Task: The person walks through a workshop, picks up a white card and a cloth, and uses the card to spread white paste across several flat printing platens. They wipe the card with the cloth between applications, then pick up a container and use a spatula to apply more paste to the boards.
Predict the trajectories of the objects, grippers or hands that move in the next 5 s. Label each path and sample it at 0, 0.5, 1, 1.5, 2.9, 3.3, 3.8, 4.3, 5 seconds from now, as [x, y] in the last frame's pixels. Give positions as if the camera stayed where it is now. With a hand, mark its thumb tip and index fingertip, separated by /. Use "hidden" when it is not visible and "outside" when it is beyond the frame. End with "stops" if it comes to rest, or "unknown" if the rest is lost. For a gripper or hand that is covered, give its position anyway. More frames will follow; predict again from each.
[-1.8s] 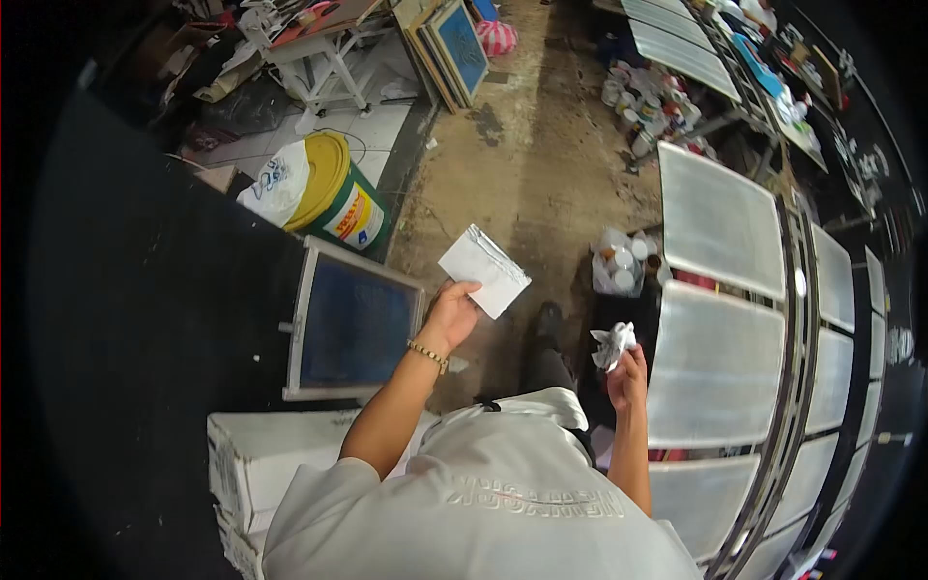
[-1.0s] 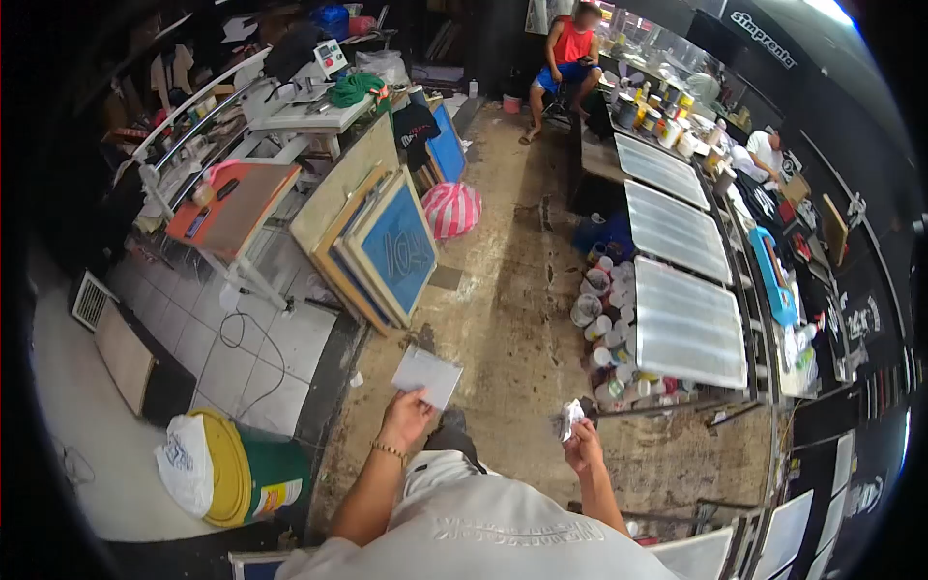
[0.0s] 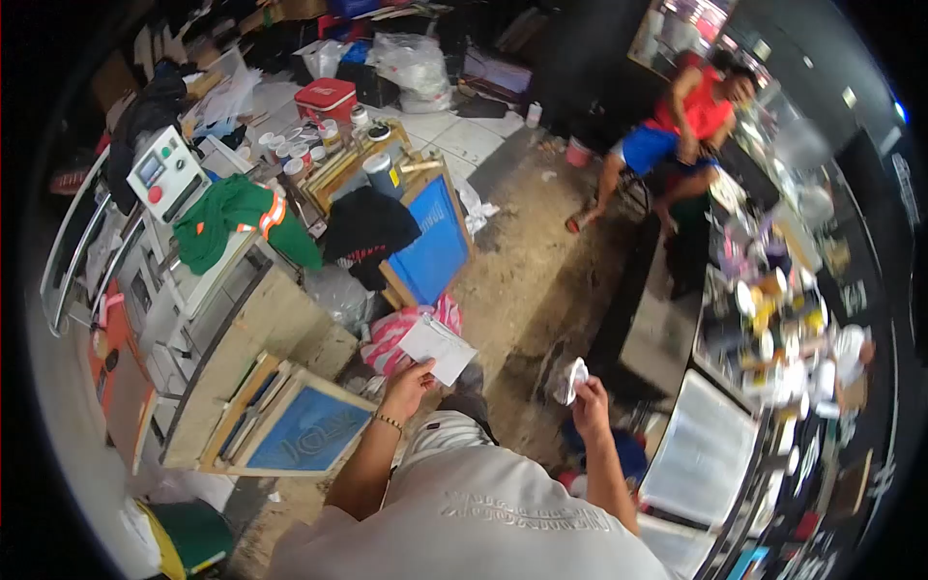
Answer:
white card: [438, 349] [529, 157] [492, 98] [435, 37] [406, 115] [401, 126] [412, 112] [456, 108] [595, 262]
crumpled white cloth: [573, 380] [603, 231] [551, 96] [486, 64] [374, 131] [370, 126] [366, 119] [362, 96] [461, 214]
left hand: [430, 359]/[427, 351] [526, 159]/[522, 159] [491, 99]/[488, 102] [438, 36]/[432, 39] [411, 114]/[407, 118] [405, 127]/[403, 129] [416, 113]/[413, 119] [463, 107]/[456, 115] [599, 253]/[599, 270]
right hand: [574, 382]/[582, 378] [607, 230]/[611, 230] [553, 95]/[554, 94] [489, 66]/[488, 64] [372, 131]/[368, 132] [343, 177]/[339, 178] [369, 115]/[361, 117] [373, 97]/[362, 95] [451, 224]/[454, 215]

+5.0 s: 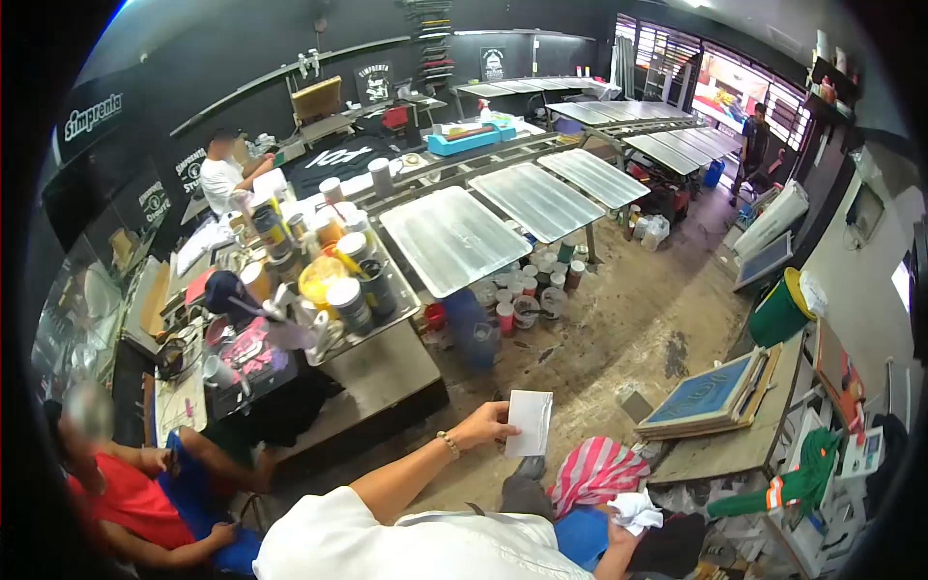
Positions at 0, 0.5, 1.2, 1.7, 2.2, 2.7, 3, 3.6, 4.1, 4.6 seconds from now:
white card: [529, 422] [603, 294] [653, 182] [664, 169] [652, 160] [665, 149] [683, 153] [715, 159] [731, 151] [724, 145]
crumpled white cloth: [635, 512] [682, 321] [703, 260] [703, 210] [700, 185] [716, 197] [731, 204] [752, 223] [761, 214] [753, 169]
left hand: [521, 429]/[526, 414] [598, 297]/[598, 290] [650, 185]/[648, 184] [664, 170]/[661, 172] [653, 159]/[650, 161] [665, 148]/[662, 149] [682, 152]/[680, 152] [713, 157]/[714, 159] [729, 148]/[729, 149] [722, 142]/[721, 143]
right hand: [653, 495]/[645, 508] [693, 307]/[680, 305] [706, 254]/[699, 251] [703, 205]/[698, 205] [700, 182]/[697, 181] [718, 193]/[716, 193] [734, 198]/[729, 202] [752, 222]/[749, 221] [766, 213]/[761, 213] [753, 168]/[752, 168]

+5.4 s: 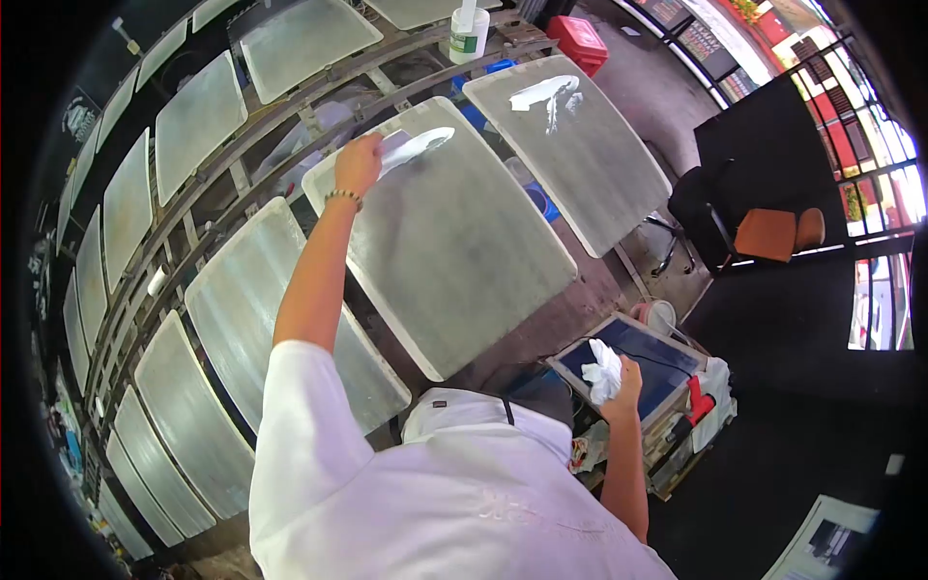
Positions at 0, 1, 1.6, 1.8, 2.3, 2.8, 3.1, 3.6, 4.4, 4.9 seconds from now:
white card: [392, 144] [366, 152] [377, 165] [373, 171] [427, 170] [489, 227] [441, 111] [524, 252] [436, 168] [465, 287]
crumpled white cloth: [602, 371] [570, 163] [561, 163] [579, 175] [592, 196] [597, 191] [596, 183] [595, 164] [622, 177] [599, 172]
left hand: [379, 146]/[380, 142] [350, 158]/[355, 149] [360, 178]/[365, 168] [365, 188]/[367, 179] [416, 186]/[419, 173] [477, 224]/[481, 208] [433, 119]/[438, 110] [526, 265]/[521, 236] [424, 176]/[423, 166] [475, 295]/[459, 286]
right hand: [623, 351]/[603, 347] [570, 153]/[561, 149] [562, 117]/[557, 155] [584, 122]/[580, 161] [592, 165]/[579, 185] [608, 163]/[584, 176] [616, 165]/[587, 170] [601, 159]/[586, 153] [609, 154]/[602, 169] [584, 149]/[579, 163]

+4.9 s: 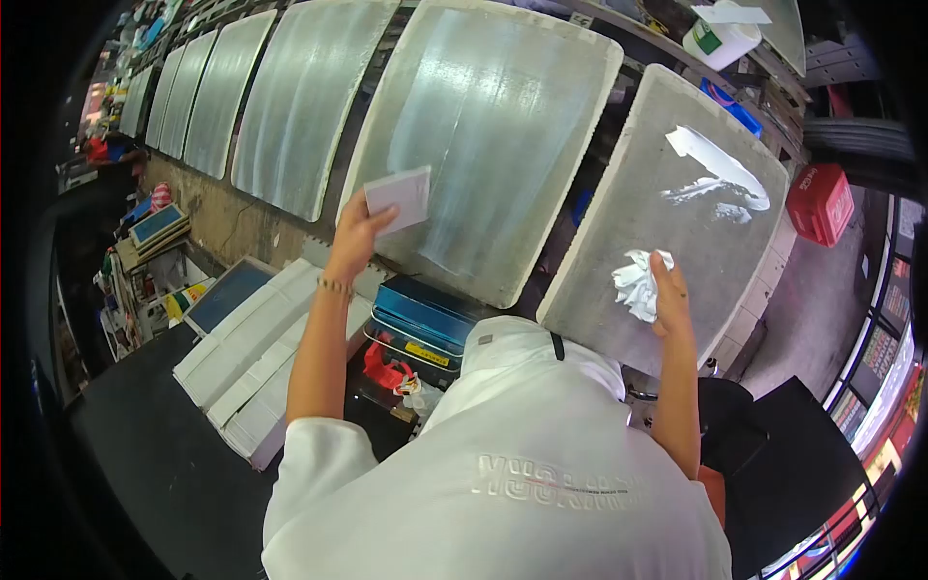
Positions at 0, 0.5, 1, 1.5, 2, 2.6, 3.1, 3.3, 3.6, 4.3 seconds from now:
white card: [399, 200] [470, 9] [442, 52] [413, 200] [673, 168] [642, 144] [484, 35] [457, 85] [481, 28] [409, 230]
crumpled white cloth: [639, 283] [642, 312] [638, 303] [630, 293] [653, 350] [689, 365] [664, 350] [661, 347] [665, 322] [648, 289]
left hand: [396, 214]/[398, 193] [459, 12]/[483, 4] [422, 53]/[449, 41] [404, 211]/[429, 189] [658, 162]/[679, 162] [632, 148]/[639, 133] [463, 45]/[490, 32] [446, 89]/[474, 73] [456, 28]/[485, 20] [401, 234]/[428, 214]
right hand: [657, 250]/[641, 252] [658, 281]/[647, 285] [656, 274]/[647, 276] [643, 261]/[634, 264] [670, 324]/[662, 320] [706, 347]/[700, 334] [680, 325]/[678, 322] [675, 320]/[670, 322] [680, 298]/[674, 302] [656, 261]/[653, 270]

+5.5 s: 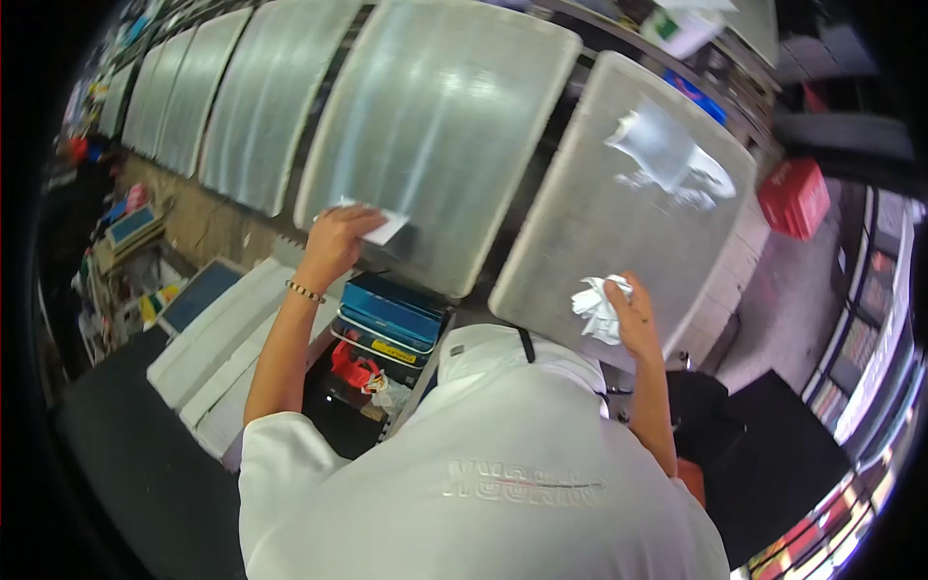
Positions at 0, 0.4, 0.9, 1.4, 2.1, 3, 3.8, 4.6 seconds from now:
white card: [376, 222] [625, 221] [473, 123] [438, 46] [391, 47] [314, 261] [444, 108] [530, 45]
crumpled white cloth: [600, 307] [664, 368] [644, 379] [589, 377] [556, 332] [516, 203] [555, 186] [521, 280]
left hand: [360, 231]/[389, 215] [615, 242]/[644, 230] [454, 127]/[483, 111] [408, 51]/[433, 37] [370, 49]/[393, 37] [311, 265]/[328, 245] [430, 112]/[449, 101] [512, 47]/[535, 41]
right hand: [608, 278]/[607, 285] [677, 344]/[671, 346] [658, 360]/[655, 358] [608, 354]/[603, 358] [567, 307]/[568, 312] [515, 176]/[520, 185] [549, 163]/[556, 170] [513, 286]/[525, 278]

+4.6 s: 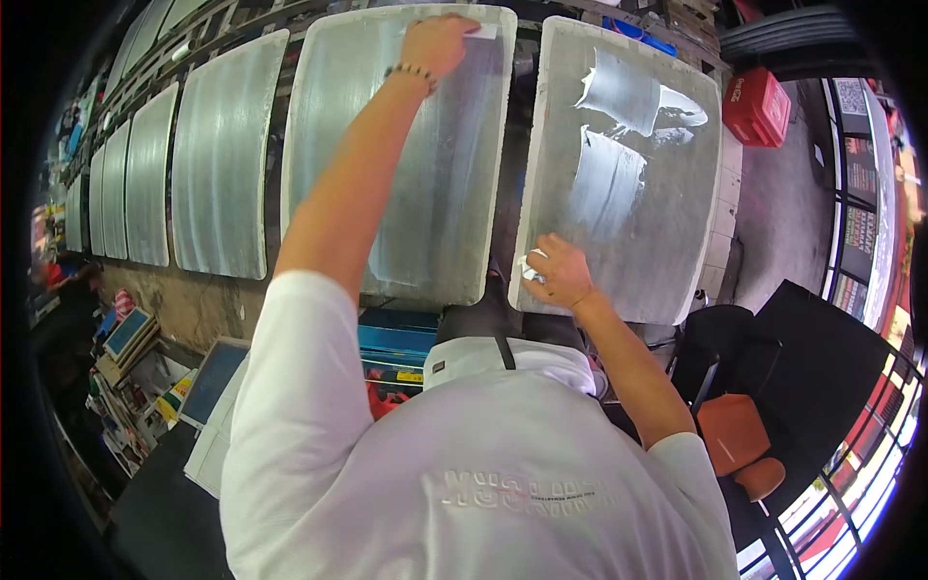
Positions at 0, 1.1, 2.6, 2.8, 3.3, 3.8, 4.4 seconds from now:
white card: [471, 30] [442, 54] [378, 71] [373, 138] [377, 313] [348, 66] [371, 66]
left hand: [454, 37]/[475, 26] [416, 60]/[437, 42] [354, 83]/[376, 60] [376, 29]/[390, 17] [375, 328]/[391, 298] [324, 76]/[347, 55] [346, 72]/[368, 57]

